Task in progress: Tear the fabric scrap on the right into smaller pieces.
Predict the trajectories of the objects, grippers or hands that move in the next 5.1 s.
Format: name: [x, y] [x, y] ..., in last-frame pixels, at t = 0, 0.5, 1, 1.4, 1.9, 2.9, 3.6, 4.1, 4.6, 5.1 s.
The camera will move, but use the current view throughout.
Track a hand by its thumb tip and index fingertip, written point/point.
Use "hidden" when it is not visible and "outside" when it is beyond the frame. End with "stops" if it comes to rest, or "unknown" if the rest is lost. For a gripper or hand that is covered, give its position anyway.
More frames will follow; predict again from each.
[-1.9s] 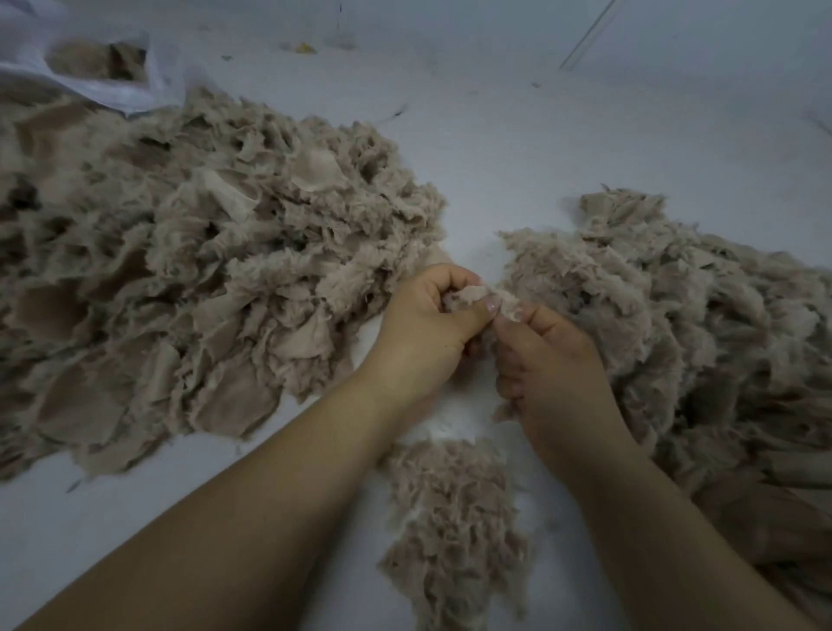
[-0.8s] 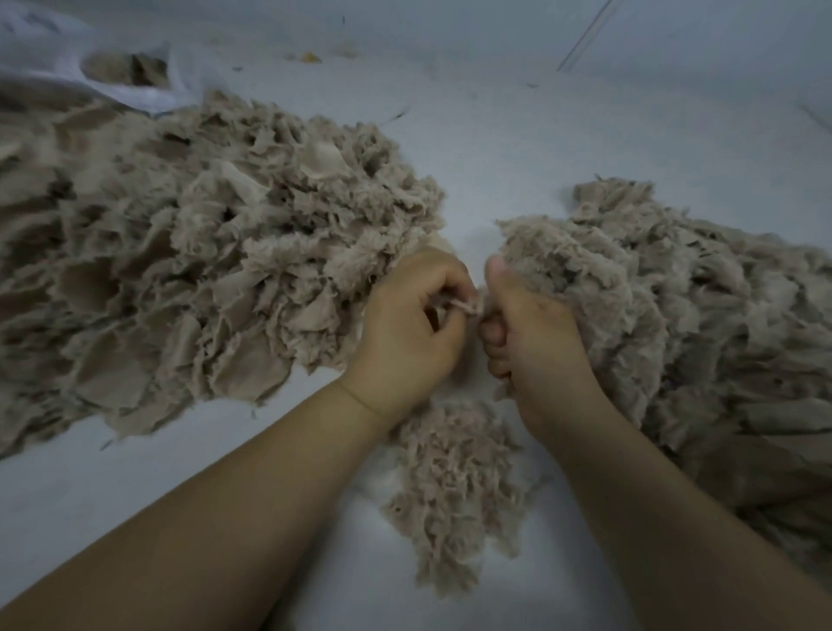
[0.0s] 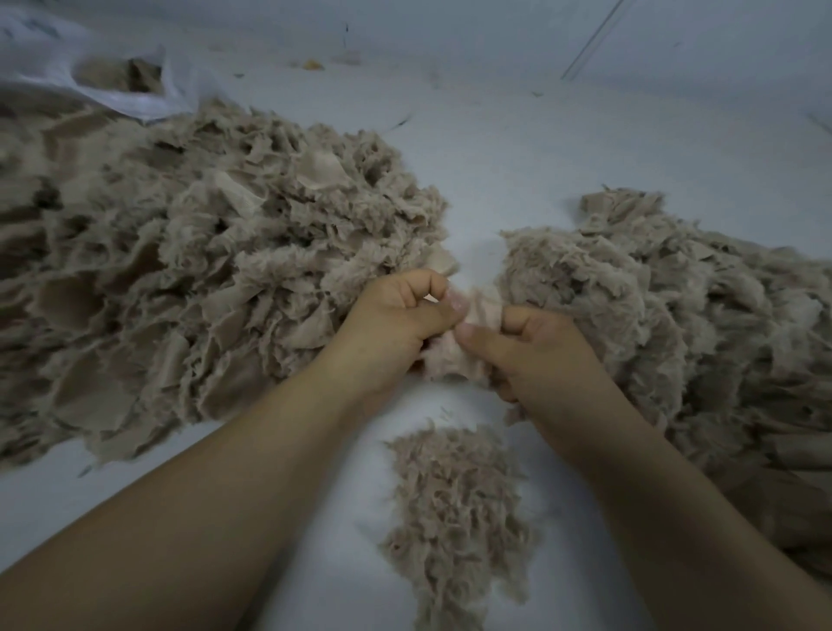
small beige fabric scrap: [463, 341] [489, 327] [478, 340] hidden hidden hidden hidden hidden hidden hidden
small beige fabric scrap: hidden hidden hidden hidden hidden [488, 323] [485, 321] [475, 330] [472, 329] [452, 311]
left hand: [463, 298]/[460, 315] [467, 381]/[445, 394] [474, 334]/[447, 362] [497, 356]/[504, 349] [506, 332]/[500, 323] [474, 297]/[466, 307] [478, 297]/[492, 298] [502, 325]/[493, 326] [491, 289]/[490, 313] [447, 256]/[453, 283]
right hand: [455, 319]/[465, 355] [491, 301]/[502, 336] [484, 303]/[485, 336] [516, 293]/[520, 318] [528, 286]/[532, 309] [499, 307]/[506, 316] [500, 311]/[512, 318] [494, 317]/[499, 323] [500, 327]/[493, 324] [497, 328]/[478, 322]

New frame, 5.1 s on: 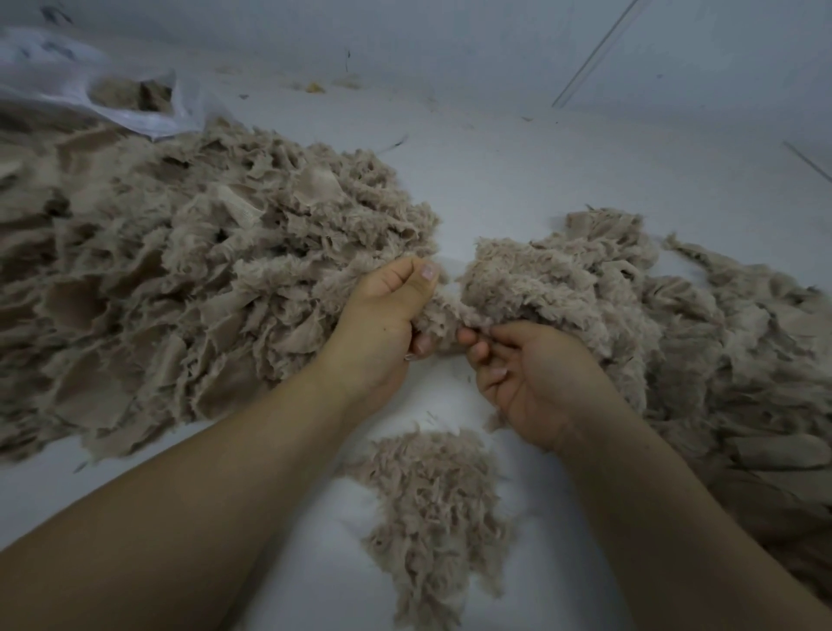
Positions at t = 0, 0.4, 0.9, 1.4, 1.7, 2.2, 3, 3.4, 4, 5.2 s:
small beige fabric scrap: [439, 319] [427, 302] [447, 313] [424, 287] [420, 278] [438, 311] [466, 319] [458, 328] [446, 348] [454, 347]
small beige fabric scrap: hidden hidden hidden [484, 335] [477, 335] [457, 360] hidden hidden hidden hidden
left hand: [435, 266]/[439, 292] [409, 252]/[414, 276] [470, 316]/[477, 316] [416, 295]/[422, 284] [421, 287]/[424, 293] [428, 317]/[443, 274] [451, 317]/[436, 336] [453, 307]/[443, 326] [432, 289]/[446, 303] [469, 305]/[434, 335]
right hand: [482, 336]/[464, 330] [480, 335]/[466, 332] [464, 333]/[464, 324] [488, 328]/[498, 331] [472, 317]/[473, 314] [462, 310]/[464, 295] [463, 298]/[449, 330] [457, 328]/[442, 338] [446, 332]/[436, 347] [452, 323]/[447, 346]

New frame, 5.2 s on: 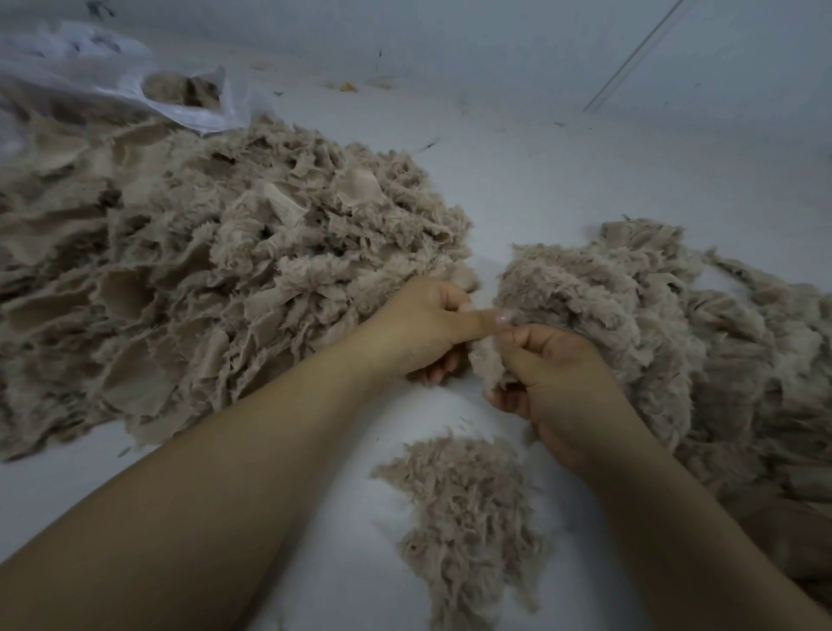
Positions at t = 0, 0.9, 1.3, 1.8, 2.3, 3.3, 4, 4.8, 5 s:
small beige fabric scrap: hidden hidden hidden hidden hidden [492, 344] [477, 351] [482, 352] [480, 344]
left hand: [508, 313]/[470, 341] [468, 328]/[464, 344] [472, 372]/[449, 379] [487, 313]/[466, 332] [478, 321]/[459, 340] [496, 341]/[481, 352] [463, 335]/[456, 357] [476, 320]/[471, 351] [458, 301]/[454, 332]
right hand: [488, 329]/[483, 352] [499, 319]/[500, 343] [501, 320]/[498, 343] [487, 327]/[494, 356] [499, 322]/[501, 352] [514, 316]/[509, 339] [501, 324]/[494, 340] [465, 347]/[473, 354] [490, 335]/[481, 373]

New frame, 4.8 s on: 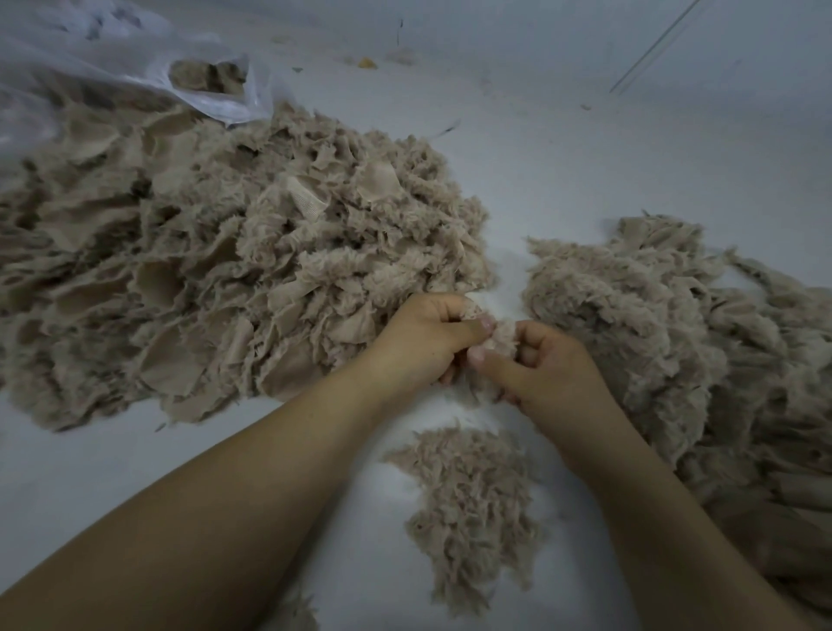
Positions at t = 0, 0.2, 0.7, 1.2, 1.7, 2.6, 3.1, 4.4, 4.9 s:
small beige fabric scrap: [491, 349] [490, 341] [504, 341] [501, 332] [521, 330] [364, 199] stops
small beige fabric scrap: hidden hidden hidden hidden hidden hidden hidden [496, 355] [479, 354]
left hand: [487, 317]/[480, 347] [470, 298]/[465, 329] [438, 285]/[449, 319] [499, 352]/[484, 372] [485, 408]/[480, 420] [506, 357]/[497, 370] [522, 380]/[507, 383] [484, 353]/[466, 362] [456, 351]/[443, 356]
right hand: [475, 344]/[483, 350] [500, 332]/[489, 368] [516, 323]/[490, 361] [516, 311]/[511, 364] [523, 321]/[532, 358] [560, 296]/[544, 330] [577, 291]/[562, 314] [536, 334]/[527, 301] [543, 339]/[533, 309]

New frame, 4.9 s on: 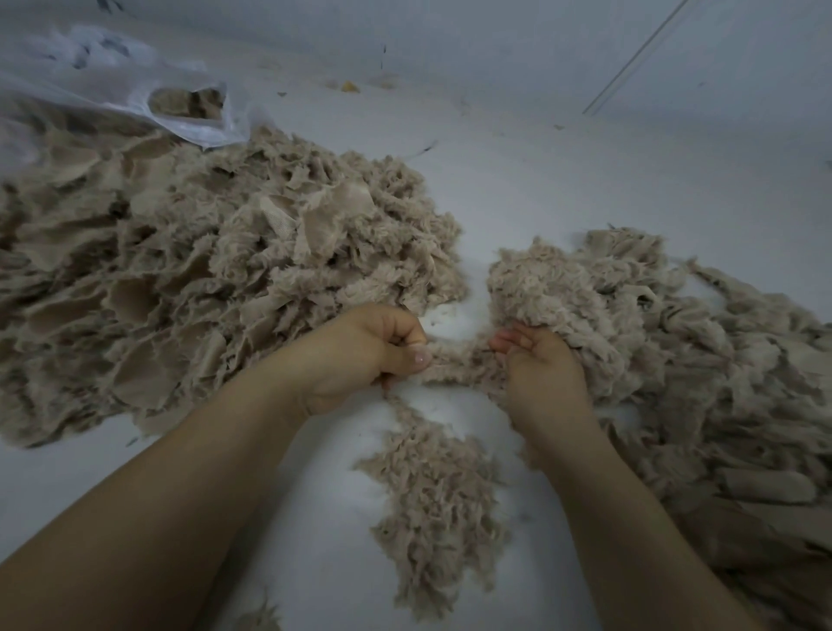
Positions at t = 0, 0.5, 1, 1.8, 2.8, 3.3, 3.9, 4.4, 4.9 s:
small beige fabric scrap: [449, 363] [431, 332] [406, 340] [451, 349] [421, 360] [422, 334] [461, 331] [462, 334] [446, 340]
small beige fabric scrap: hidden hidden hidden hidden [479, 317] [451, 379] stops
left hand: [425, 360]/[411, 365] [411, 317]/[406, 332] [385, 321]/[376, 331] [433, 333]/[450, 313] [434, 323]/[423, 349] [422, 315]/[426, 327] [456, 385]/[428, 385] [441, 426]/[443, 408] [456, 335]/[447, 332]
right hand: [512, 348]/[502, 319] [476, 359]/[468, 331] [509, 365]/[527, 383] [473, 327]/[468, 371] [498, 326]/[485, 351] [481, 323]/[495, 357] [480, 322]/[512, 377] [472, 328]/[510, 379] [453, 338]/[489, 384]

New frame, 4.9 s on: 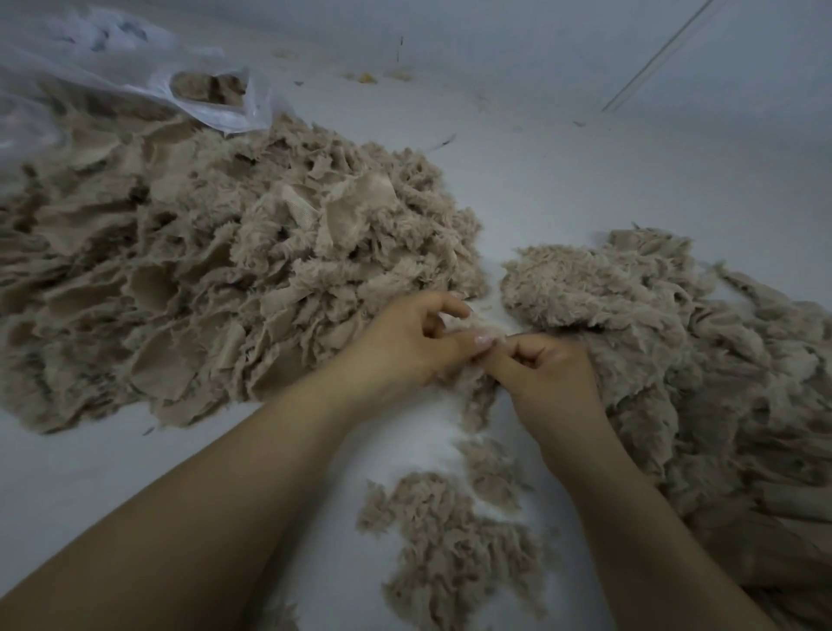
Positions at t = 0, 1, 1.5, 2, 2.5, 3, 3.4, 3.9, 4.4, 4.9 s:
small beige fabric scrap: [477, 396] [490, 387] [473, 357] [495, 334] [482, 341] [506, 323] [504, 326] [499, 332] [488, 365] hidden
left hand: [480, 334]/[470, 330] [481, 359]/[499, 341] [463, 317]/[463, 330] [483, 325]/[468, 356] [464, 311]/[464, 350] [492, 370]/[475, 387] [507, 365]/[465, 372] [490, 414]/[467, 423] [494, 354]/[465, 378] [396, 316]/[412, 306]
right hand: [476, 336]/[511, 386] [508, 321]/[494, 357] [480, 341]/[491, 380] [507, 335]/[510, 371] [505, 339]/[512, 371] [510, 324]/[523, 370] [507, 326]/[517, 368] [506, 329]/[511, 377] [494, 331]/[499, 373] [532, 321]/[516, 349]

